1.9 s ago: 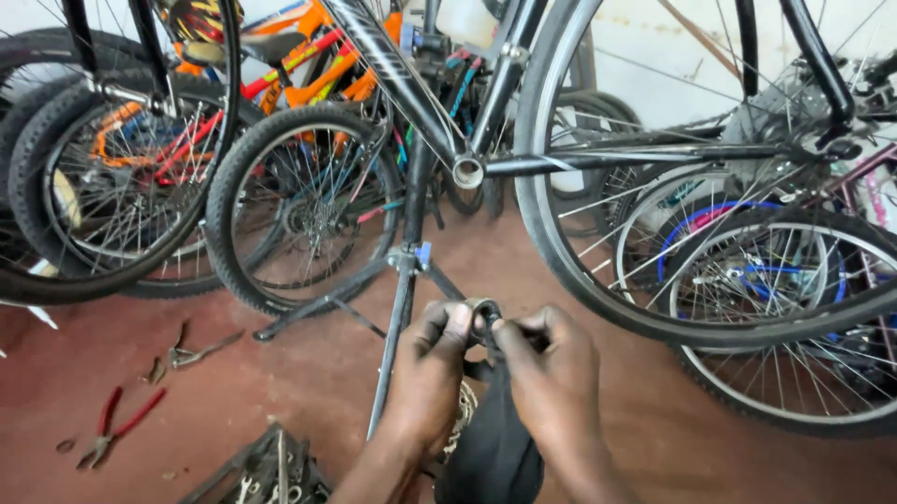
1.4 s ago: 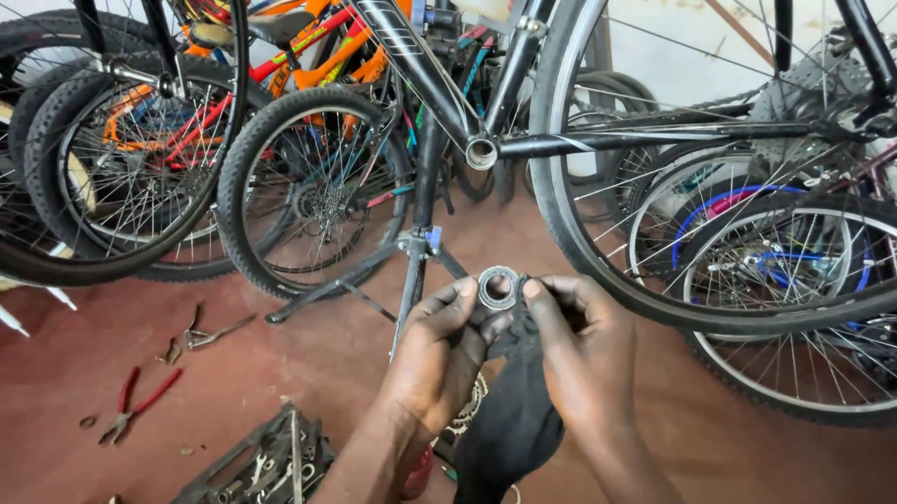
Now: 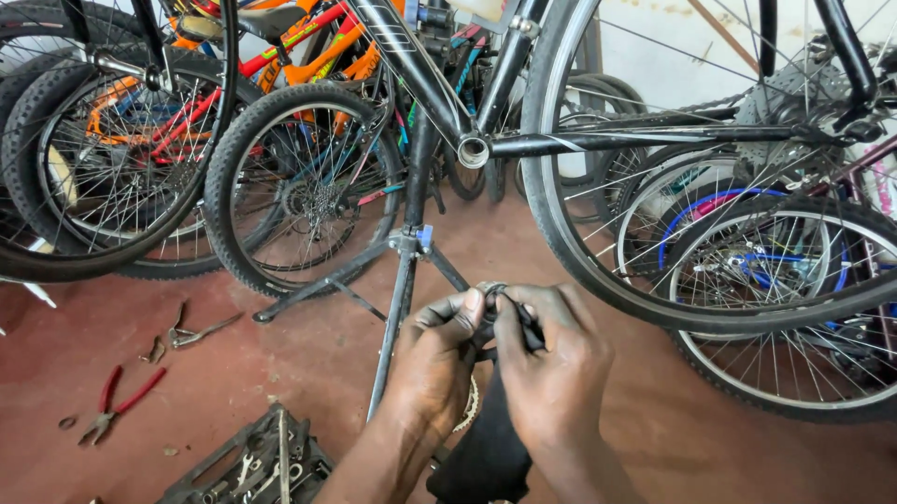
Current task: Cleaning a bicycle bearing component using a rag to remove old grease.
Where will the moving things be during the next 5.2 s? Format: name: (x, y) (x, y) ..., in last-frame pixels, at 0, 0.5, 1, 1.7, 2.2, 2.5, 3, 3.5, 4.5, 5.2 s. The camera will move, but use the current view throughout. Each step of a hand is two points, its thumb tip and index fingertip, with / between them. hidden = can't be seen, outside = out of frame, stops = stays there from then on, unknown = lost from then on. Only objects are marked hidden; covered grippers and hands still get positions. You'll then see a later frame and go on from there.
round metal bearing cup: (491, 300) (493, 299) (484, 297) (474, 281) (459, 276) (459, 276) (442, 270) (471, 285) (468, 294) (474, 309)
black rag: (485, 448) (496, 406) (476, 415) (484, 429) (489, 402) (483, 409) (450, 424) (487, 449) (471, 441) (476, 447)
left hand: (483, 294)/(499, 303) (481, 291)/(501, 303) (485, 300)/(492, 291) (451, 281)/(476, 281) (437, 270)/(439, 296) (446, 280)/(457, 268) (430, 270)/(429, 276) (451, 275)/(473, 274) (454, 287)/(468, 295) (465, 293)/(464, 302)
right hand: (511, 299)/(506, 296) (513, 293)/(512, 298) (498, 310)/(497, 327) (481, 315)/(453, 315) (519, 298)/(526, 307) (482, 321)/(470, 321) (473, 364)/(492, 378) (506, 310)/(501, 304) (481, 317)/(468, 305) (471, 319)/(483, 307)

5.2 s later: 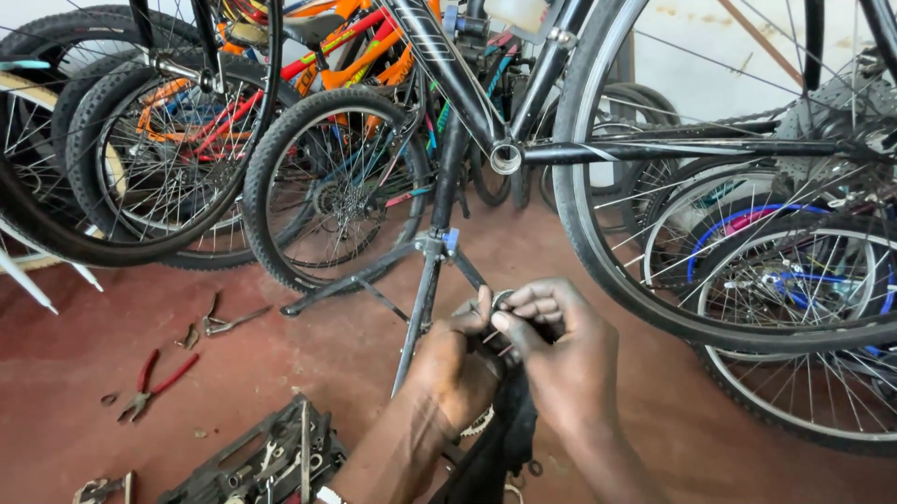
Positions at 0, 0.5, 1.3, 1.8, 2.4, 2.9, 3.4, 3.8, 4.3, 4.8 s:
round metal bearing cup: (502, 308) (510, 314) (510, 315) (505, 305) (491, 283) (503, 292) (512, 297) (499, 297) (505, 304) (496, 310)
black rag: (499, 441) (505, 434) (512, 429) (496, 422) (503, 426) (504, 430) (521, 425) (508, 423) (514, 433) (488, 451)
left hand: (493, 293)/(492, 301) (499, 296)/(501, 306) (492, 302)/(493, 309) (489, 298)/(489, 303) (473, 280)/(477, 285) (482, 275)/(493, 287) (496, 288)/(508, 293) (483, 305)/(498, 297) (488, 306)/(494, 294) (481, 295)/(484, 319)
right hand: (499, 317)/(511, 306) (508, 307)/(515, 294) (513, 301)/(515, 294) (519, 311)/(523, 291) (507, 311)/(512, 321) (524, 311)/(514, 303) (535, 301)/(530, 291) (526, 310)/(512, 307) (517, 322)/(509, 310) (498, 324)/(497, 312)

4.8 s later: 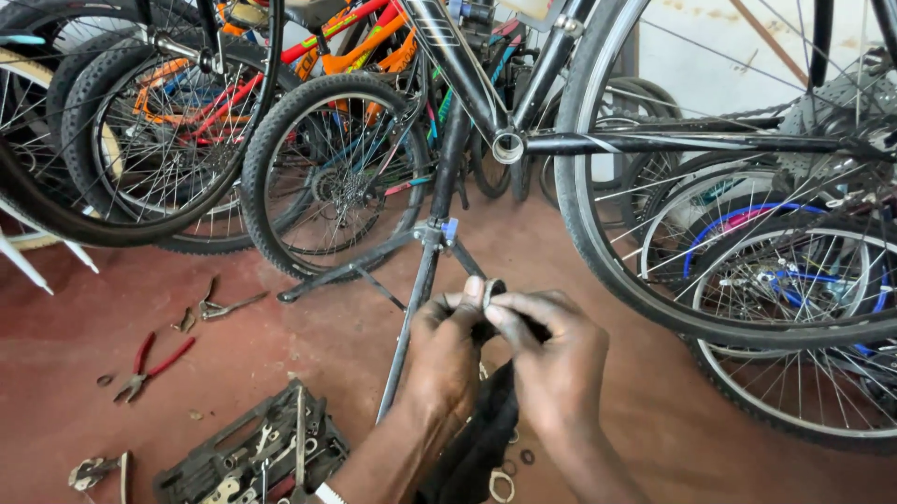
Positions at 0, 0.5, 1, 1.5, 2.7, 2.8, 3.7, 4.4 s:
round metal bearing cup: (493, 297) (497, 300) (504, 317) (504, 314) (499, 284) (490, 272) (485, 273) (503, 283)
black rag: (482, 434) (474, 432) (485, 427) (485, 425) (497, 450) (491, 441) (505, 410) (497, 378)
left hand: (479, 281)/(481, 305) (481, 281)/(500, 302) (498, 289)/(503, 304) (490, 287)/(499, 306) (475, 262)/(486, 284) (467, 260)/(479, 279) (461, 269)/(475, 262) (484, 276)/(482, 280)
right hand: (496, 309)/(495, 298) (500, 315)/(489, 296) (508, 304)/(521, 282) (503, 303)/(503, 291) (494, 311)/(492, 321) (494, 307)/(494, 316) (535, 297)/(525, 292) (560, 276)/(557, 271)

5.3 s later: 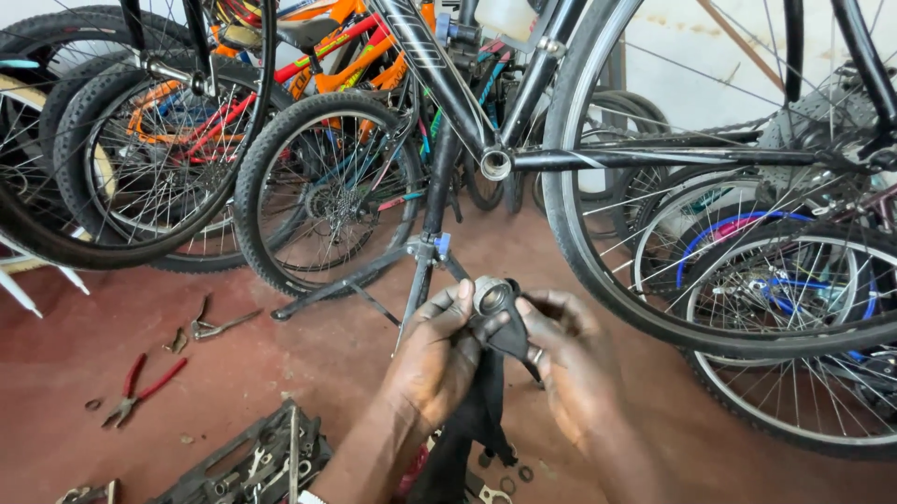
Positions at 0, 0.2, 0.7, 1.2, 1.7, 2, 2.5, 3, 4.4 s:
round metal bearing cup: (492, 297) (487, 293) (477, 285) (493, 298) (512, 336) (501, 328) (488, 309) (515, 307) (484, 306)
black rag: (476, 406) (473, 404) (490, 401) (515, 426) (505, 414) (497, 422) (483, 403) (496, 440) (471, 445)
left hand: (471, 291)/(487, 286) (465, 282)/(481, 286) (457, 296)/(476, 281) (472, 294)/(485, 291) (501, 316)/(512, 320) (489, 310)/(501, 311) (474, 290)/(489, 295) (498, 295)/(501, 305) (472, 305)/(491, 284)
right hand: (523, 311)/(525, 300) (533, 291)/(508, 309) (532, 291)/(530, 302) (557, 274)/(525, 283) (571, 299)/(562, 271) (526, 307)/(527, 266) (537, 289)/(529, 285) (533, 303)/(533, 292) (502, 307)/(512, 314)

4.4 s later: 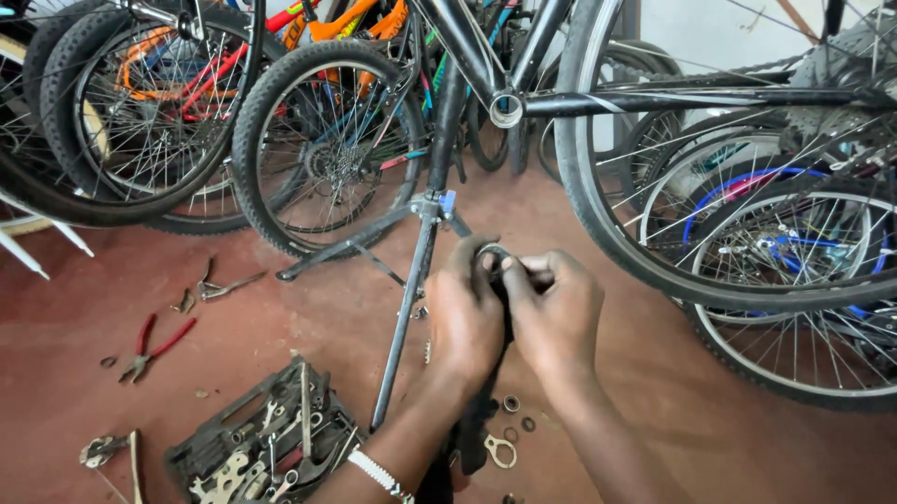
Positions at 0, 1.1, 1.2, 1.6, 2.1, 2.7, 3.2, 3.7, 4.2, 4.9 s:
round metal bearing cup: (492, 262) (499, 256) (492, 257) (508, 250) (498, 265) (499, 266) (484, 269) (491, 268) (507, 264) (502, 256)
black rag: (479, 399) (489, 391) (483, 395) (490, 370) (490, 385) (492, 368) (459, 396) (491, 365) (489, 349) (490, 351)
left hand: (480, 261)/(499, 239) (492, 253)/(509, 235) (482, 254)/(502, 236) (504, 253)/(506, 236) (503, 258)/(503, 248) (490, 270)/(509, 262) (477, 272)/(492, 247) (478, 283)/(503, 252) (503, 261)/(505, 249) (486, 256)/(502, 242)
right hand: (511, 263)/(521, 270) (517, 256)/(527, 269) (510, 261)/(516, 281) (531, 257)/(532, 274) (515, 256)/(527, 270) (515, 265)/(524, 276) (501, 270)/(501, 274) (502, 260)/(514, 273) (521, 261)/(524, 270) (531, 251)/(525, 249)

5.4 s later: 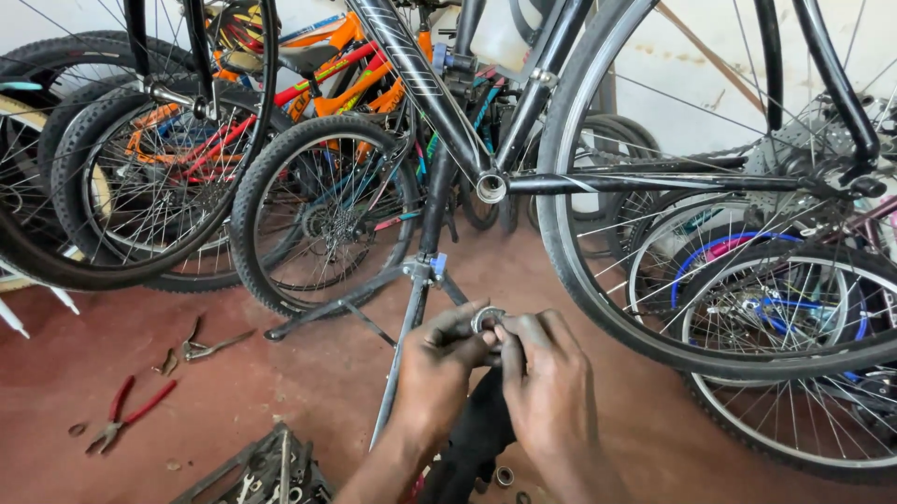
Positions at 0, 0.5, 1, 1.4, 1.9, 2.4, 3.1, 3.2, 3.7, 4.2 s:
round metal bearing cup: (489, 323) (498, 346) (487, 330) (493, 325) (488, 330) (489, 326) (488, 323) (489, 327) (485, 323) (492, 316)
black rag: (474, 437) (492, 446) (469, 448) (468, 466) (469, 472) (464, 463) (478, 456) (478, 463) (468, 459) (454, 462)
left hand: (494, 336)/(488, 308) (489, 349)/(516, 323) (475, 340)/(501, 316) (494, 329)/(502, 303) (486, 330)/(493, 307) (484, 333)/(489, 307) (471, 315)/(484, 298) (468, 314)/(482, 297) (475, 316)/(476, 305) (482, 327)/(479, 295)
right hand: (506, 334)/(502, 333) (515, 329)/(507, 332) (508, 333)/(508, 334) (509, 319)/(514, 314) (505, 329)/(506, 322) (510, 325)/(516, 313) (511, 326)/(517, 318) (514, 327)/(520, 317) (490, 345)/(482, 333) (496, 335)/(490, 310)

